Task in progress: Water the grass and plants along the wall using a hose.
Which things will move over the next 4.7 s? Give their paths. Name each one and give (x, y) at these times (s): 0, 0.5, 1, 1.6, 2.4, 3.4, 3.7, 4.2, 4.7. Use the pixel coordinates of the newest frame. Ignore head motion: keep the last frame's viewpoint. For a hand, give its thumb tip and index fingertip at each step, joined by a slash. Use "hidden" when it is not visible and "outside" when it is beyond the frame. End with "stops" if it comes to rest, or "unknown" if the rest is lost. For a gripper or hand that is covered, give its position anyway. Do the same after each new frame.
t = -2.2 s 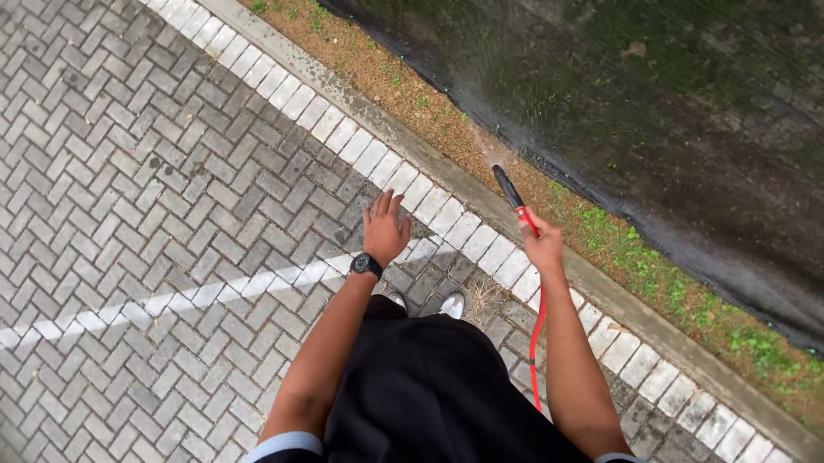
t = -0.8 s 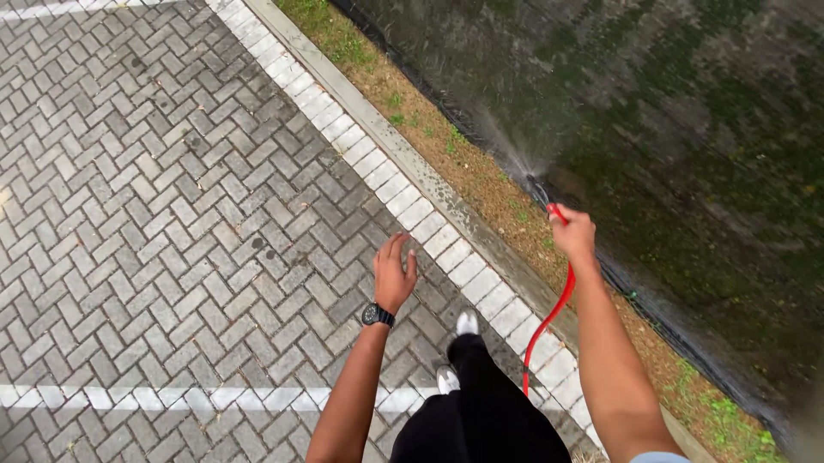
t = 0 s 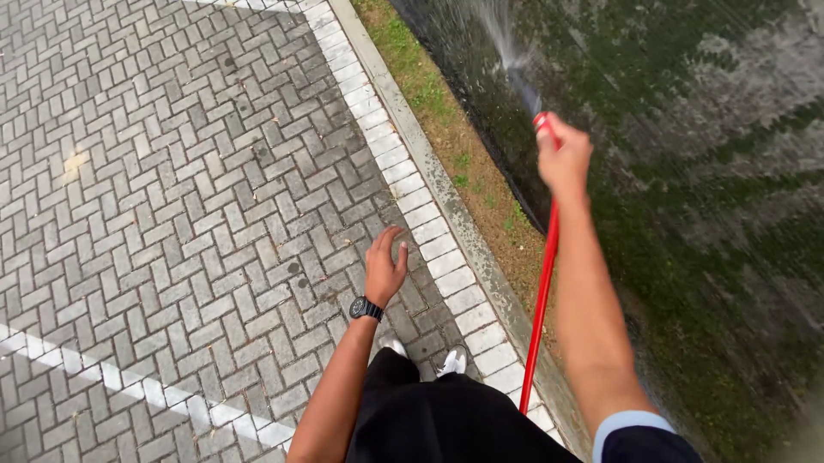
red hose with black spray nozzle: (541, 121) (484, 163) (446, 92) (451, 167) (470, 167) (448, 115) (432, 116) (431, 100) (397, 77)
left hand: (403, 245)/(400, 230) (358, 182)/(355, 171) (326, 128)/(326, 120) (341, 153)/(340, 139) (357, 179)/(356, 172) (357, 123)/(356, 120) (367, 67)/(371, 61) (364, 58)/(366, 44) (315, 53)/(313, 41)
right hand: (542, 131)/(549, 115) (482, 167)/(488, 160) (446, 99)/(454, 87) (445, 177)/(456, 168) (462, 176)/(476, 166) (442, 122)/(454, 114) (427, 122)/(438, 115) (427, 105)/(438, 99) (396, 82)/(405, 76)

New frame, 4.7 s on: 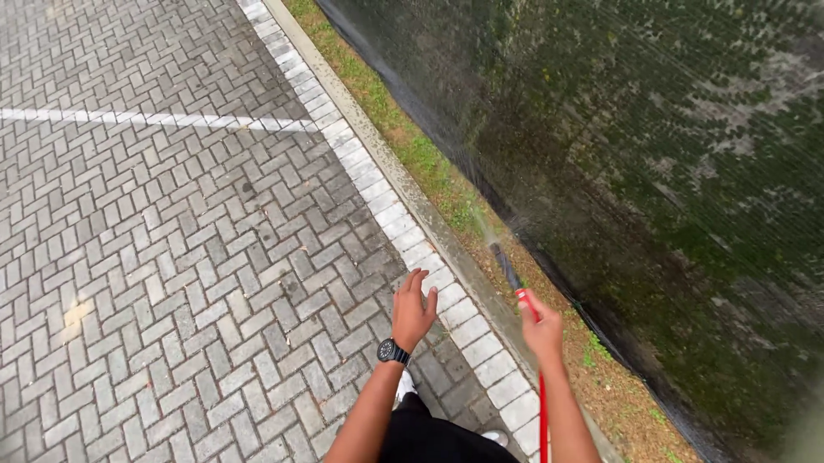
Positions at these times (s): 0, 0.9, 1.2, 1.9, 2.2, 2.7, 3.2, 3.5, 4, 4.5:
red hose with black spray nozzle: (521, 295) (460, 216) (446, 171) (428, 100) (389, 44) (352, 66) (356, 108) (360, 130) (324, 106) (320, 119)
left hand: (433, 291)/(426, 273) (351, 205)/(348, 193) (356, 163)/(354, 152) (345, 85)/(341, 76) (329, 75)/(328, 71) (287, 35)/(288, 27) (281, 50)/(283, 42) (268, 78)/(272, 70) (269, 80)/(277, 70) (257, 105)/(267, 99)
right hand: (523, 303)/(529, 290) (459, 220)/(467, 213) (444, 174)/(449, 171) (425, 101)/(428, 97) (389, 48)/(393, 40) (351, 67)/(355, 66) (353, 110)/(362, 109) (354, 131)/(365, 130) (317, 111)/(330, 105) (312, 120)/(326, 121)

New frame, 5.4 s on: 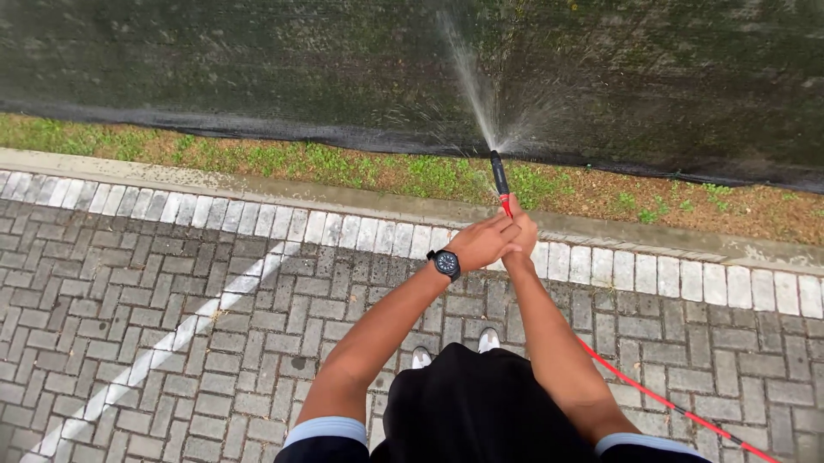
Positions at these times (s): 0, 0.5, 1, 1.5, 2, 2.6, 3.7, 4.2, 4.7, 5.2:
red hose with black spray nozzle: (505, 199) (498, 198) (500, 197) (503, 194) (497, 191) (478, 192) (294, 126) (176, 88) (192, 126) (116, 108)
left hand: (519, 251)/(511, 237) (520, 246)/(514, 229) (522, 244)/(511, 225) (523, 240)/(512, 233) (525, 237)/(521, 229) (493, 245)/(482, 241) (221, 230)/(221, 231) (119, 189)/(121, 191) (83, 189)/(85, 192) (20, 177)/(26, 180)
right hand: (502, 208)/(510, 194) (495, 205)/(502, 191) (497, 206)/(503, 192) (500, 202)/(507, 191) (494, 199)/(501, 186) (480, 205)/(477, 189) (296, 132)/(297, 117) (177, 92)/(175, 84) (191, 128)/(194, 123) (115, 111)/(118, 105)

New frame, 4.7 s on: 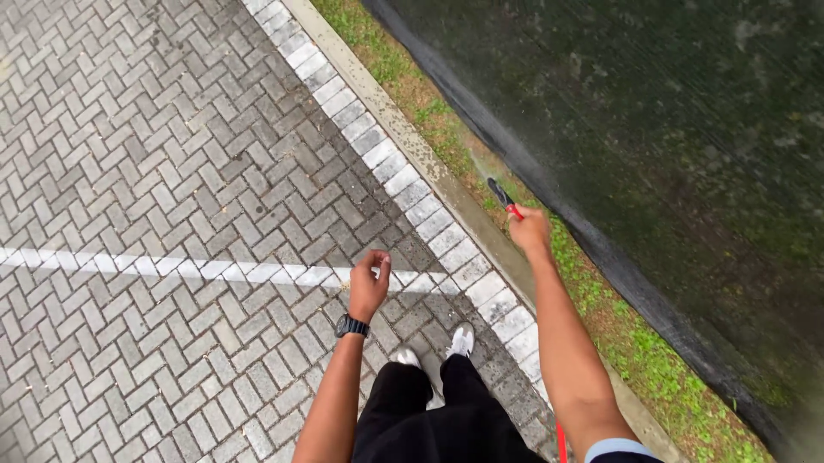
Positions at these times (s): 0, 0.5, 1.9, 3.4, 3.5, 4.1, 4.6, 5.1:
red hose with black spray nozzle: (512, 208) (457, 132) outside outside outside outside outside outside
left hand: (388, 258)/(386, 257) (336, 175)/(336, 176) outside outside outside outside outside outside
right hand: (510, 213)/(515, 205) (456, 137)/(462, 129) outside outside outside outside outside outside

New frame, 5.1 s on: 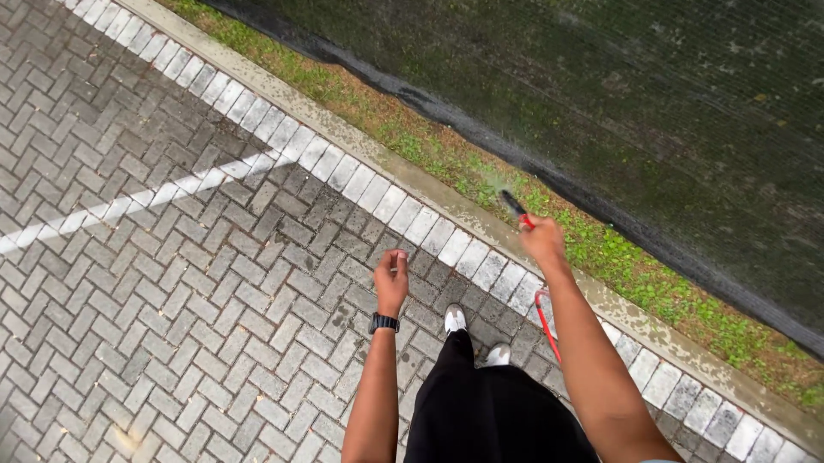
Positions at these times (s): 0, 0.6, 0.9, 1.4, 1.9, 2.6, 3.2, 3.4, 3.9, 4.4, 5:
red hose with black spray nozzle: (525, 219) (558, 272) (570, 303) (532, 301) (481, 277) (459, 261) (499, 268) (549, 256) (575, 231) (562, 214) (573, 262)
left hand: (402, 255)/(404, 255) (447, 281)/(448, 281) (453, 315)/(453, 313) (434, 331)/(434, 328) (365, 312)/(368, 308) (313, 328)/(314, 322) (356, 329)/(359, 324) (381, 323)/(384, 317) (427, 268)/(429, 265) (433, 192)/(436, 191) (443, 204)/(447, 202)
right hand: (518, 226)/(519, 218) (553, 276)/(553, 270) (569, 304)/(567, 300) (534, 303)/(540, 293) (472, 287)/(476, 272) (462, 281)/(457, 263) (503, 284)/(497, 273) (551, 271)/(548, 257) (572, 246)/(571, 235) (563, 223)/(556, 226) (562, 266)/(552, 271)

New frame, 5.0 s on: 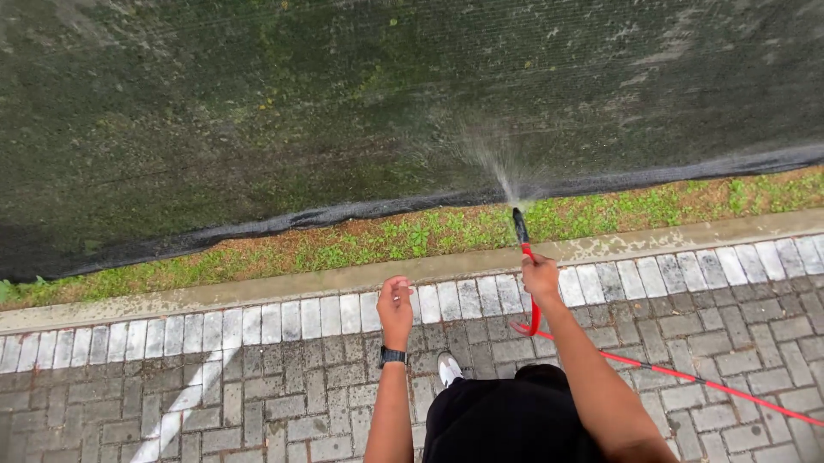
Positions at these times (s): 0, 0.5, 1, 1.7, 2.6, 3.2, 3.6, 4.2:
red hose with black spray nozzle: (525, 247) (527, 261) (528, 275) (497, 269) (527, 252) (527, 250) (530, 249) (542, 284)
left hand: (404, 283)/(405, 280) (417, 285)/(418, 281) (422, 293)/(423, 290) (412, 301)/(413, 298) (451, 358)/(449, 354) (456, 350)/(452, 345) (441, 339)/(440, 334) (450, 343)/(449, 337)
right hand: (521, 256)/(518, 265) (528, 264)/(525, 274) (533, 280)/(531, 292) (501, 281)/(500, 283) (525, 267)/(521, 264) (539, 256)/(532, 263) (524, 257)/(523, 267) (551, 296)/(546, 301)

